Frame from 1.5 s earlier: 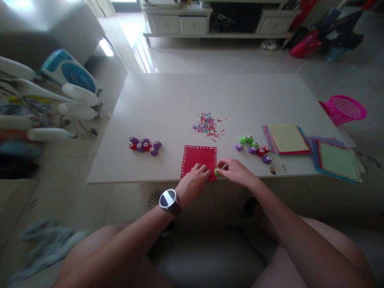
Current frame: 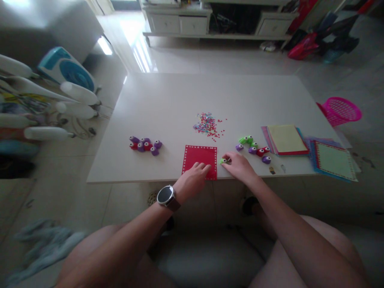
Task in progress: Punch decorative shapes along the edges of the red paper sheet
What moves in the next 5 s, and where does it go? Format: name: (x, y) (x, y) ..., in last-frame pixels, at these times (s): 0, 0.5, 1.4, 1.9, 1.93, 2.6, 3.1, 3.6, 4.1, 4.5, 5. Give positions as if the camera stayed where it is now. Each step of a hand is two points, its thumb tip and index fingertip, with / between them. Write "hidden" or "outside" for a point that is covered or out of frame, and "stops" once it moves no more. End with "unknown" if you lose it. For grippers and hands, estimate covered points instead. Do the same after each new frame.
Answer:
green craft punch: (224, 162) (233, 161) (233, 160) (233, 159) (234, 160) (213, 164) (181, 155) (170, 149) (159, 143) stops
red craft punch: (260, 152) (260, 152) (260, 152) (260, 152) (260, 152) (260, 152) (260, 152) (260, 152) (260, 152) (252, 157) (242, 163)
left hand: (201, 179)/(211, 170) (202, 179)/(211, 172) (201, 178)/(208, 173) (202, 178)/(208, 174) (202, 178)/(208, 174) (215, 166)/(208, 163) (181, 158)/(183, 155) (178, 156)/(179, 153) (178, 153)/(174, 148) (204, 176)/(209, 173) (204, 179)/(211, 176)
right hand: (223, 163)/(223, 160) (231, 164)/(224, 158) (225, 163)/(218, 156) (234, 162)/(227, 153) (236, 162)/(228, 154) (215, 169)/(210, 163) (209, 174)/(203, 168) (204, 188)/(198, 186) (211, 176)/(208, 175) (254, 154)/(256, 152) (242, 164)/(241, 163)

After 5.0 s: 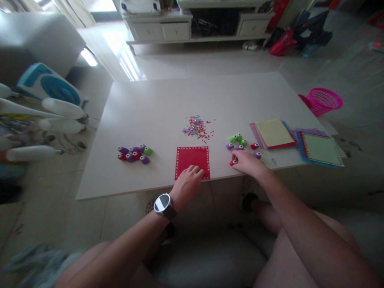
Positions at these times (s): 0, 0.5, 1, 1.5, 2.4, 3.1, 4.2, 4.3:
red craft punch: (234, 162) (220, 167) (215, 169) (213, 170) (213, 170) (208, 174) stops
right hand: (235, 163)/(233, 162) (220, 169)/(218, 168) (216, 172)/(213, 169) (215, 172)/(213, 171) (213, 174)/(212, 172) (211, 173)/(211, 173) stops

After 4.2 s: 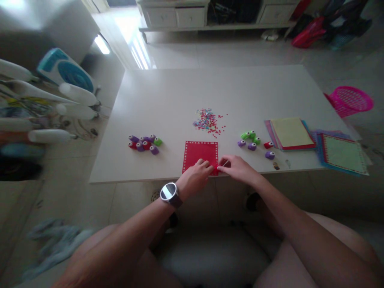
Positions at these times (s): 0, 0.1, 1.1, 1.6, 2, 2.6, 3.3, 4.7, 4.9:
red craft punch: (216, 170) (216, 169) (216, 167) (218, 164) (229, 161) (230, 160) (231, 155) hidden (160, 148)
left hand: (207, 176)/(213, 173) (206, 177)/(213, 174) (201, 175)/(219, 170) (203, 174)/(220, 168) (202, 176)/(214, 170) (203, 175)/(213, 170) (211, 170)/(215, 163) (174, 153)/(173, 151) (188, 158)/(188, 156)
right hand: (219, 168)/(219, 168) (218, 167)/(219, 168) (216, 170)/(216, 165) (218, 168)/(217, 164) (229, 167)/(226, 162) (233, 164)/(225, 159) (234, 160)/(227, 156) (231, 158)/(228, 158) (247, 152)/(244, 149)

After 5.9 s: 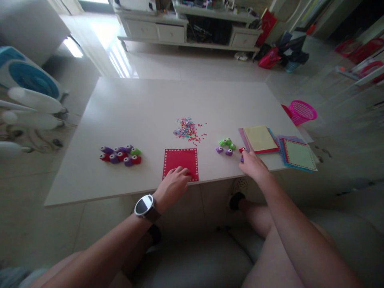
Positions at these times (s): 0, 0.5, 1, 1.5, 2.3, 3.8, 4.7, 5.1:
purple craft punch: (242, 159) (214, 169) (204, 175) (203, 175) (202, 175) (199, 176) stops
right hand: (243, 162)/(241, 157) (215, 171)/(211, 169) (206, 177)/(203, 174) (204, 177)/(202, 175) (203, 177)/(202, 176) (199, 176)/(199, 176) stops

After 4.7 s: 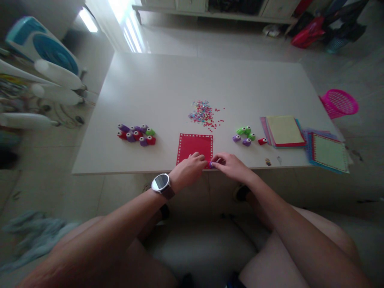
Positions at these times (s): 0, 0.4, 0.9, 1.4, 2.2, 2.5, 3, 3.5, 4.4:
purple craft punch: (211, 164) (210, 164) (212, 164) (217, 159) (230, 156) (228, 156) (228, 155) (204, 154) (120, 164)
left hand: (201, 169)/(205, 170) (201, 169)/(205, 170) (200, 171)/(215, 167) (197, 170)/(212, 164) (198, 168)/(205, 167) (198, 168)/(204, 167) (201, 167)/(207, 166) (206, 158)/(200, 154) (142, 193)/(140, 181)
right hand: (212, 164)/(211, 165) (211, 163)/(211, 164) (213, 164)/(212, 163) (216, 158)/(217, 157) (226, 158)/(220, 152) (222, 157)/(215, 146) (230, 157)/(223, 151) (212, 167)/(206, 159) (295, 251)/(321, 241)

